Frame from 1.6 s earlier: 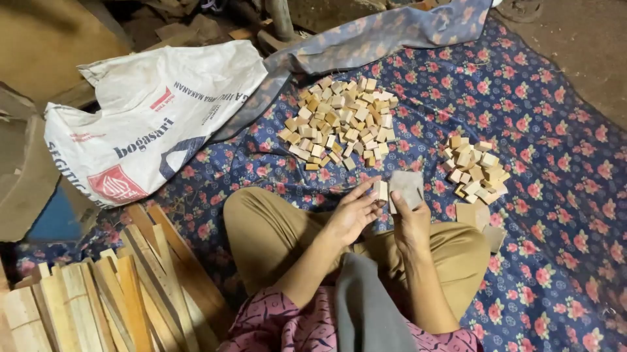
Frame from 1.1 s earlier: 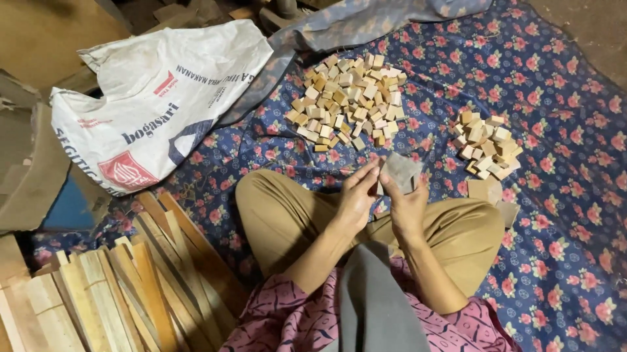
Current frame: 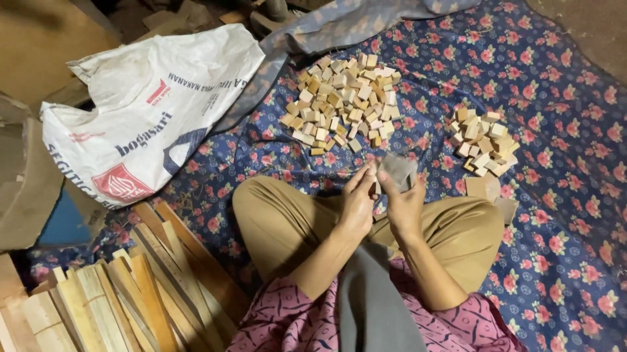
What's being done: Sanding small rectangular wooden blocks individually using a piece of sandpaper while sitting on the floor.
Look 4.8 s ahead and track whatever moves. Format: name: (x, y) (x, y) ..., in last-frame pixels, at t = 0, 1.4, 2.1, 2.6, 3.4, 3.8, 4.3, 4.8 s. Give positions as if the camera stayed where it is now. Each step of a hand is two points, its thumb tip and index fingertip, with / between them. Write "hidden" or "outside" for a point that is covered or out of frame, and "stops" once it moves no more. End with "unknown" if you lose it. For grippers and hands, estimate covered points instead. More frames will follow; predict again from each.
grey sandpaper piece: (398, 171) (395, 177) (402, 163) (407, 165) (429, 160) (411, 171) (409, 162) (400, 159)
left hand: (373, 168)/(372, 158) (372, 176)/(372, 166) (375, 177)/(375, 168) (374, 172)/(375, 164) (368, 173)/(374, 160) (380, 172)/(376, 164) (382, 166)/(378, 159) (377, 154)/(374, 149)
right hand: (372, 166)/(386, 162) (369, 174)/(382, 170) (378, 158)/(391, 155) (385, 160)/(397, 160) (419, 158)/(420, 164) (392, 170)/(403, 172) (387, 162)/(399, 159) (380, 158)/(388, 157)

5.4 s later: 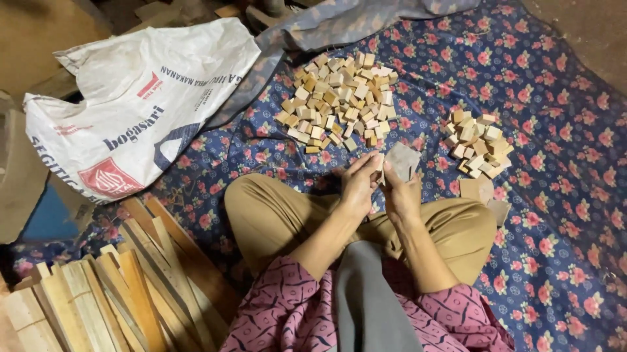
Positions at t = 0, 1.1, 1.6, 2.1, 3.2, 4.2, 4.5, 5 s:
grey sandpaper piece: (403, 161) (407, 150) (407, 152) (406, 146) (408, 155) (413, 144) (412, 158) (399, 162)
left hand: (379, 155)/(376, 150) (386, 160)/(385, 162) (382, 156)/(381, 151) (381, 151)/(380, 145) (382, 156)/(379, 153) (375, 155)/(380, 156) (380, 156)/(381, 156) (377, 159)/(372, 158)
right hand: (383, 158)/(389, 162) (389, 149)/(397, 152) (383, 156)/(396, 158) (384, 143)/(393, 145) (388, 151)/(397, 154) (395, 140)/(402, 143) (398, 157)/(403, 162) (374, 158)/(387, 160)

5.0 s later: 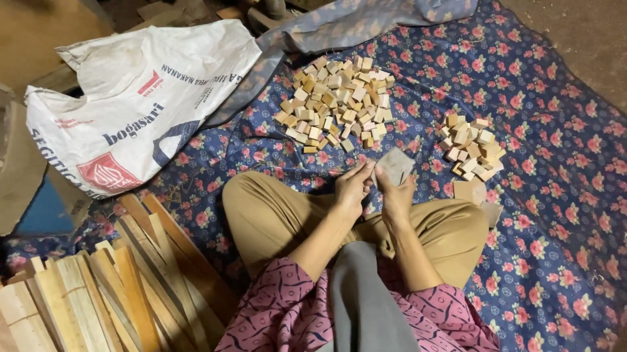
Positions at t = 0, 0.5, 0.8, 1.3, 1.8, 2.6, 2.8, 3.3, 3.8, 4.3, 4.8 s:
grey sandpaper piece: (395, 165) (404, 158) (389, 159) (404, 152) (397, 159) (405, 170) (436, 174) (488, 148) (483, 148) (352, 132) (349, 131)
small wooden block: (373, 173) (380, 171) (380, 168) (379, 163) (375, 166) (377, 169) (412, 168) hidden hidden hidden hidden
left hand: (374, 163)/(368, 161) (378, 162)/(375, 165) (370, 151)/(371, 156) (377, 155)/(377, 162) (374, 156)/(372, 163) (381, 167)/(375, 162) (414, 167)/(410, 161) (481, 146)/(463, 144) (438, 144)/(431, 143) (332, 136)/(327, 130) (329, 135)/(324, 134)
right hand: (371, 161)/(383, 164) (385, 154)/(395, 156) (373, 159)/(383, 161) (385, 149)/(396, 151) (377, 156)/(394, 150) (396, 163)/(400, 166) (428, 166)/(434, 169) (477, 147)/(488, 151) (477, 147)/(482, 151) (348, 130)/(354, 133) (345, 130)/(347, 131)

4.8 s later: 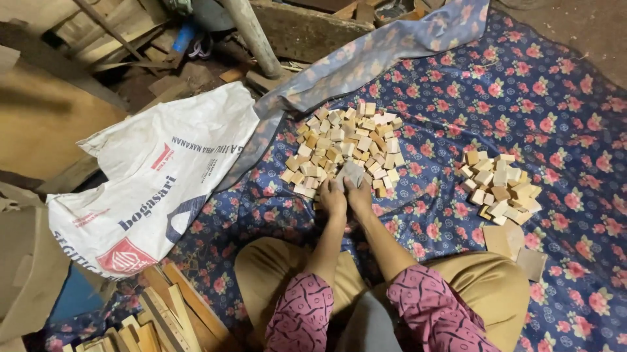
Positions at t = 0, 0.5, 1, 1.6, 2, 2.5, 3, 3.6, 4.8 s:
grey sandpaper piece: (351, 175) (386, 215) (394, 229) (385, 215) (373, 222) (371, 220) (379, 211) (377, 223) (387, 215)
left hand: (332, 179)/(328, 177) (361, 215)/(362, 218) (358, 230)/(359, 223) (360, 225)/(359, 215) (356, 220)/(355, 211) (353, 216)/(355, 210) (357, 213)/(357, 207) (360, 216)/(359, 207) (368, 216)/(365, 207)
right hand: (346, 175)/(350, 174) (380, 214)/(380, 213) (378, 229)/(386, 233) (365, 212)/(379, 219) (356, 221)/(369, 223) (351, 221)/(365, 221) (357, 215)/(367, 215) (354, 222)/(365, 222) (362, 211)/(375, 210)

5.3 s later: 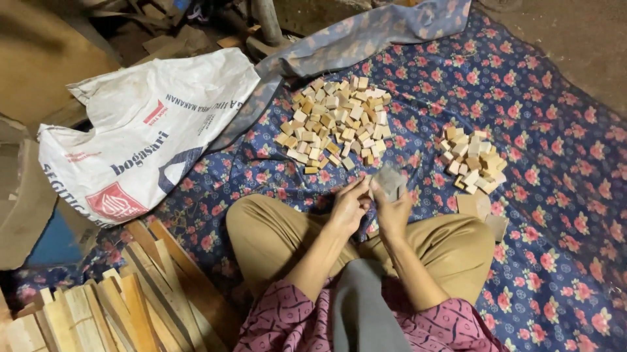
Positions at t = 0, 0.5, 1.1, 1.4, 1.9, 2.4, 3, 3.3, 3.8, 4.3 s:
grey sandpaper piece: (389, 183) (400, 180) (390, 180) (384, 183) (396, 171) (403, 183) (391, 174) (393, 173) (393, 168) (387, 179)
right hand: (367, 179)/(380, 178) (378, 177)/(392, 175) (369, 179)/(384, 173) (364, 182)/(376, 176) (383, 168)/(393, 171) (391, 185)/(401, 189) (375, 171)/(389, 172) (370, 170)/(386, 168) (373, 168)/(386, 168) (364, 178)/(380, 176)

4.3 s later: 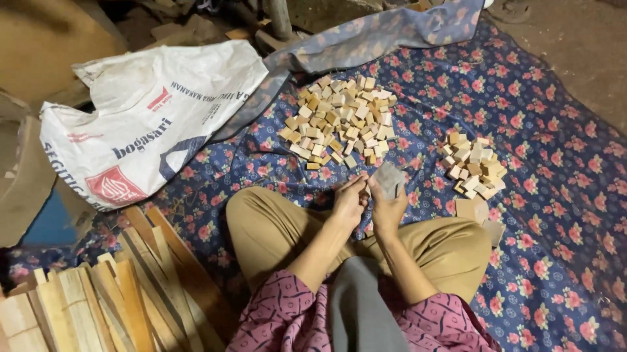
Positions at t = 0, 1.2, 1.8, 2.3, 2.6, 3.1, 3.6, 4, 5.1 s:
grey sandpaper piece: (388, 179) (393, 185) (385, 182) (397, 167) (395, 166) (390, 180) (402, 182) (396, 194) (400, 162)
small wooden block: (368, 188) (371, 193) (366, 192) (376, 186) (375, 186) (369, 191) (377, 194) (374, 200) (375, 174)
left hand: (366, 177)/(365, 174) (373, 181)/(372, 172) (364, 174)/(364, 171) (372, 176)/(371, 172) (371, 176)/(370, 173) (370, 173)/(371, 169) (375, 181)/(377, 179) (373, 179)/(375, 180) (373, 155)/(376, 161)
right hand: (365, 176)/(380, 175) (366, 180)/(383, 187) (366, 179)/(375, 177) (373, 167)/(387, 165) (371, 166)/(385, 163) (365, 178)/(380, 176) (376, 181)/(391, 179) (370, 192)/(387, 191) (372, 159)/(388, 156)

